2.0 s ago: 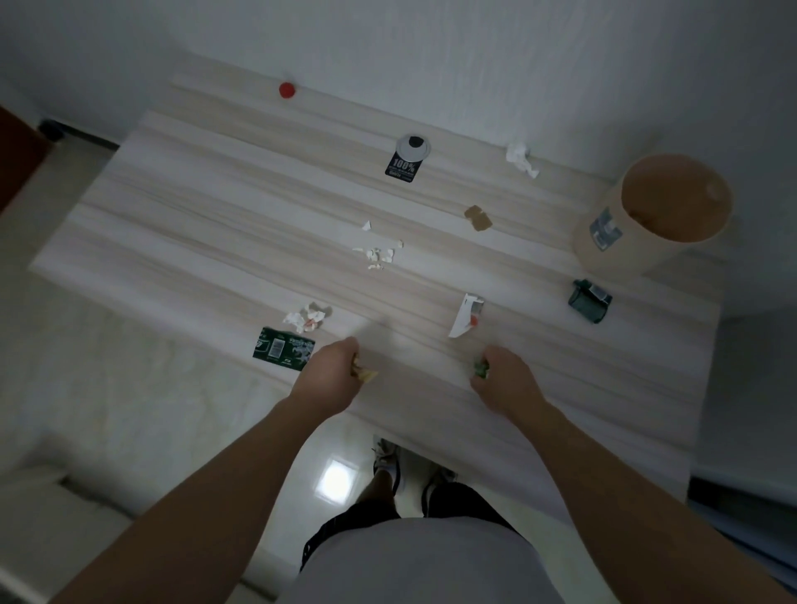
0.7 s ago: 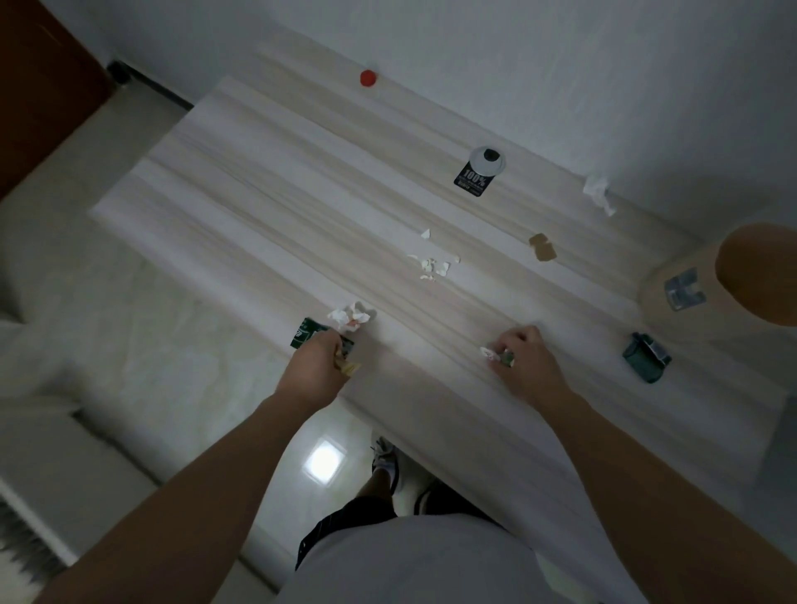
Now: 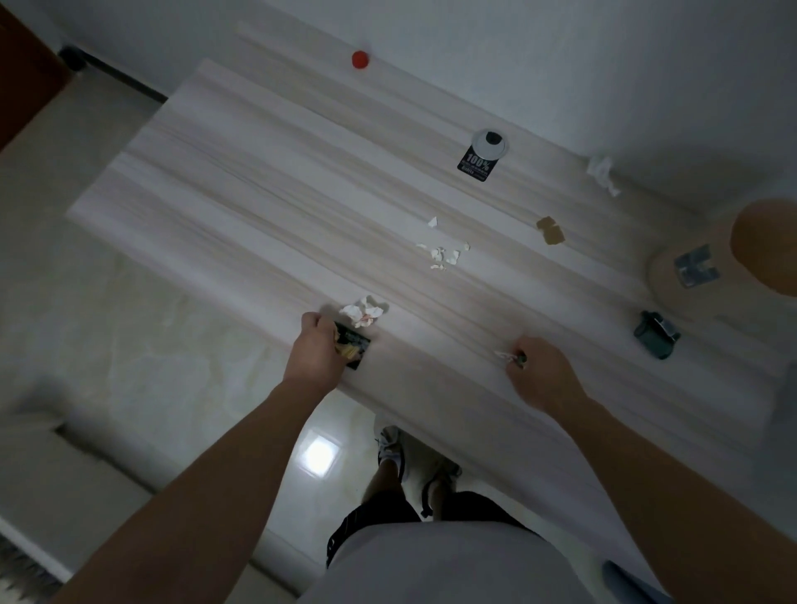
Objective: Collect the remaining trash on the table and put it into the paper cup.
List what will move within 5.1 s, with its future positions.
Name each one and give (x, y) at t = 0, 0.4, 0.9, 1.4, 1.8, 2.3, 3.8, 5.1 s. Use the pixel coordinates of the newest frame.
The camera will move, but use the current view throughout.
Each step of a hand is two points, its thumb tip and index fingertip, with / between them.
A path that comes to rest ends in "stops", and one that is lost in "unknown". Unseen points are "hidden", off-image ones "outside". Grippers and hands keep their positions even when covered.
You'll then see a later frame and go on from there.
yellow scrap: (347, 352) (350, 353) (337, 357) (329, 344) (337, 312) (348, 284) (504, 380) outside
small green scrap: (519, 357) (520, 367) (525, 376) (525, 376) (537, 386) (536, 382) (665, 462) outside
torn white printed card: (506, 356) (505, 364) (514, 374) (515, 372) (524, 385) (522, 379) (647, 458) outside
green wrapper with barcode: (352, 342) (352, 339) (348, 357) (338, 346) (346, 320) (351, 294) (485, 367) outside
left hand: (342, 355)/(332, 336) (342, 350)/(351, 331) (341, 364)/(334, 365) (342, 349)/(326, 352) (370, 326)/(335, 318) (385, 312)/(346, 286) (493, 397)/(496, 391) outside
right hand: (514, 361)/(519, 365) (514, 370)/(518, 372) (518, 375)/(525, 377) (519, 380)/(514, 375) (533, 388)/(530, 389) (532, 382)/(530, 384) (650, 467)/(653, 465) outside

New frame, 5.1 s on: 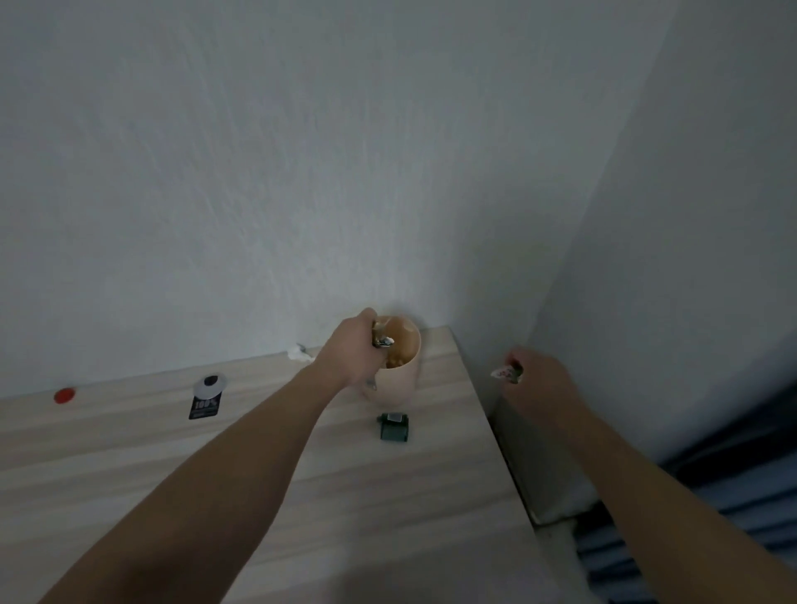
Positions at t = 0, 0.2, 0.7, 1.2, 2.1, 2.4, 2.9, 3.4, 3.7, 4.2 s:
yellow scrap: (377, 331) (389, 319) hidden hidden hidden hidden hidden hidden hidden hidden
torn white printed card: (502, 372) (505, 361) (499, 355) (498, 361) (482, 342) (428, 323) (377, 320) (363, 340) hidden hidden
green wrapper with barcode: (382, 342) (391, 334) (391, 350) (392, 363) (392, 363) (392, 363) (392, 363) hidden hidden hidden
left hand: (383, 347)/(379, 338) (392, 334)/(389, 327) (398, 335)/(394, 328) (406, 340)/(391, 306) (349, 319)/(334, 293) (302, 330)/(287, 303) (271, 342)/(258, 316) (279, 346)/(266, 323) (277, 339)/(264, 315) (273, 342)/(259, 315)
right hand: (499, 376)/(514, 377) (505, 364)/(513, 364) (493, 359)/(507, 358) (503, 370)/(507, 363) (481, 348)/(487, 345) (433, 329)/(433, 325) (377, 324)/(381, 325) (372, 324)/(369, 313) (372, 323)/(373, 290) (388, 309)/(391, 279)

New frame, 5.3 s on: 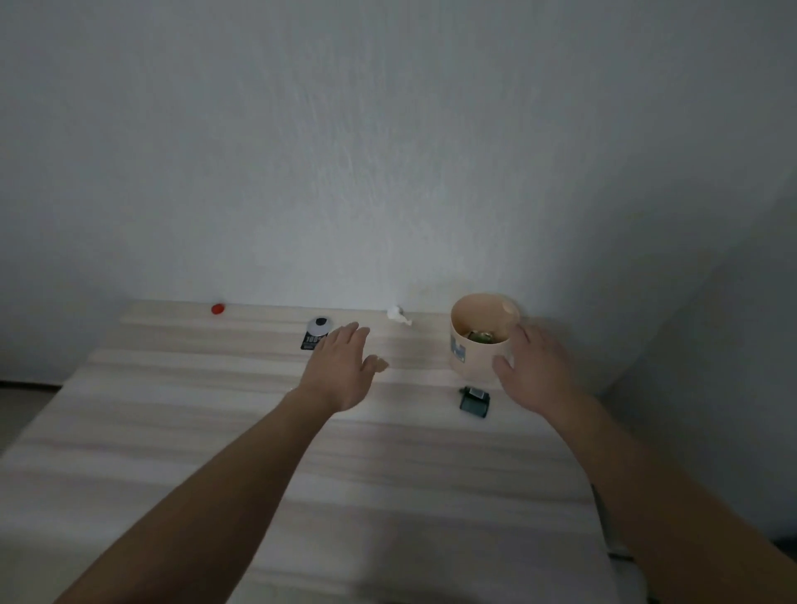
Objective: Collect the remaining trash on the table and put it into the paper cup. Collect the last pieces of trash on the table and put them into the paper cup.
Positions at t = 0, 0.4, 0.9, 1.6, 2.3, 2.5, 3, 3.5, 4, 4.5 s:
dark green crushed packet: (474, 401) (474, 401) (474, 401) (474, 401) (468, 402) (468, 404) (462, 413) (448, 411) (449, 418) (443, 415)
left hand: (373, 354)/(364, 327) (317, 368)/(311, 343) (290, 396)/(288, 372) (308, 423)/(311, 396) (315, 412)/(317, 408) (314, 412)/(315, 411) (313, 413)/(312, 411) (313, 425)/(316, 396) (309, 418)/(311, 417) (293, 404)/(300, 406)
right hand: (497, 353)/(508, 333) (446, 372)/(456, 352) (402, 387)/(418, 366) (421, 406)/(436, 388) (457, 405)/(470, 387) (458, 408)/(467, 392) (453, 408)/(460, 408) (442, 408)/(446, 411) (441, 415)/(445, 418) (436, 412)/(440, 416)

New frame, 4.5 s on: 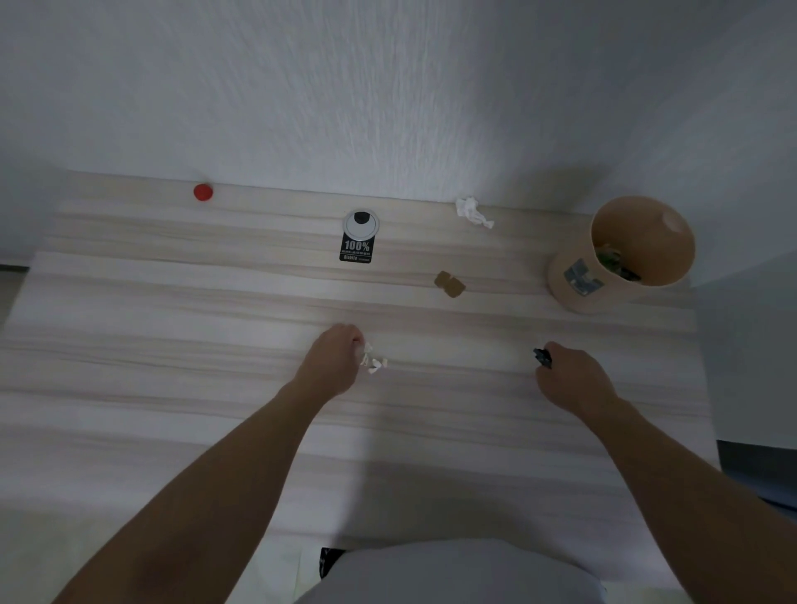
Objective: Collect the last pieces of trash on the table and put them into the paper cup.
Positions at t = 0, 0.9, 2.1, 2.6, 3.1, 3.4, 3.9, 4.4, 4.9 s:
dark green crushed packet: (543, 357) (538, 358) (540, 368) (550, 380) (555, 373) (554, 366) (539, 372) (534, 371) (546, 366)
small white fragments: (372, 361) (375, 357) (351, 351) (346, 354) (356, 350) (356, 349) (354, 349) (357, 347) (366, 353)
left hand: (350, 346)/(358, 347) (382, 361)/(362, 340) (333, 347)/(340, 349) (340, 359)/(341, 352) (348, 358)/(345, 357) (342, 350)/(339, 356) (336, 353)/(343, 354) (357, 352)/(352, 338) (363, 346)/(356, 352)
right hand: (546, 363)/(550, 368) (543, 366)/(548, 369) (543, 375)/(550, 377) (553, 389)/(561, 391) (560, 380)/(565, 383) (558, 375)/(564, 378) (542, 378)/(549, 381) (537, 376)/(543, 381) (549, 373)/(557, 376)

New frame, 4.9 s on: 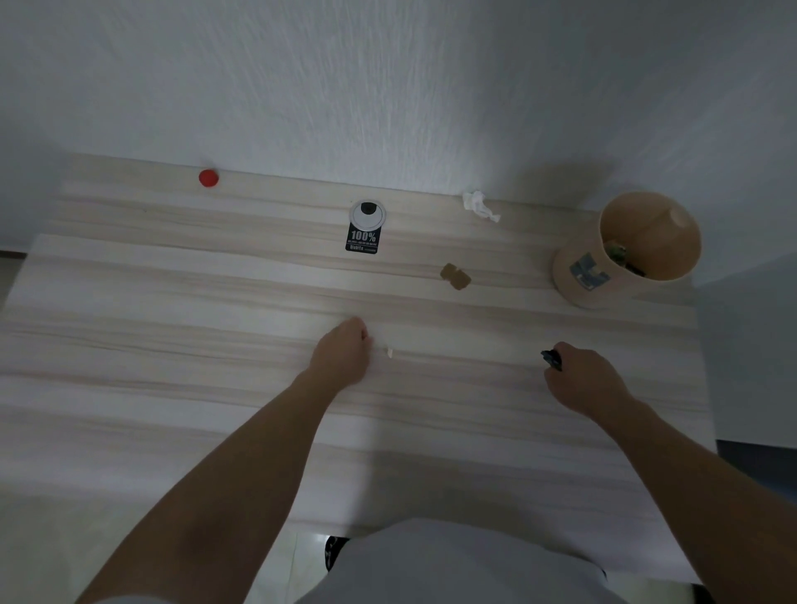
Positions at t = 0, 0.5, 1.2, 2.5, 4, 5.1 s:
dark green crushed packet: (552, 359) (548, 371) (566, 376) (506, 313) (460, 279) (531, 292)
small white fragments: (371, 342) (372, 350) (390, 350) hidden hidden hidden
left hand: (368, 336)/(362, 342) (359, 348)/(371, 348) (393, 357)/(387, 348) (376, 290)/(387, 294) (379, 286)/(367, 283) (483, 228)/(461, 208)
right hand: (554, 366)/(561, 369) (549, 380)/(556, 383) (567, 383)/(574, 387) (498, 314)/(508, 313) (455, 285)/(466, 278) (526, 296)/(529, 292)

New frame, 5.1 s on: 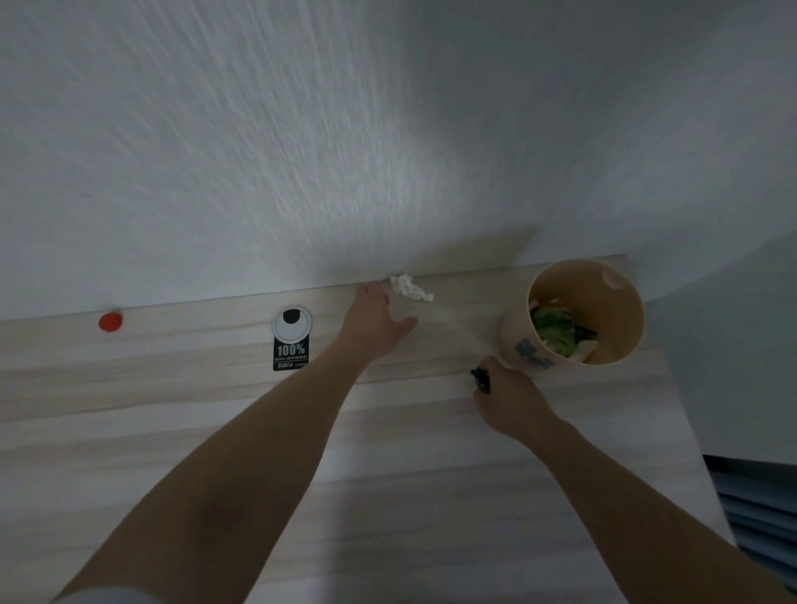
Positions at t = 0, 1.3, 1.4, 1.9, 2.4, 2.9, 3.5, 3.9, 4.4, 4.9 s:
dark green crushed packet: (481, 380) (472, 374) (471, 376) (469, 381) (471, 379) (469, 383) (436, 435) (400, 487) (256, 567) (74, 576)
twisted white tissue: (408, 288) (391, 302) (385, 312) (372, 316) (388, 328) (370, 335) (274, 406) (189, 517) outside hidden
left hand: (414, 319)/(386, 300) (391, 302)/(389, 311) (382, 312)/(379, 316) (385, 324)/(375, 323) (397, 331)/(386, 324) (374, 334)/(371, 337) (283, 401)/(286, 406) (203, 505)/(202, 505) outside outside
right hand: (476, 386)/(479, 379) (468, 381)/(471, 372) (467, 382)/(470, 373) (466, 388)/(470, 383) (468, 387)/(472, 383) (467, 391)/(471, 388) (432, 442)/(439, 439) (399, 501)/(406, 489) (268, 589)/(271, 576) (77, 594)/(80, 579)

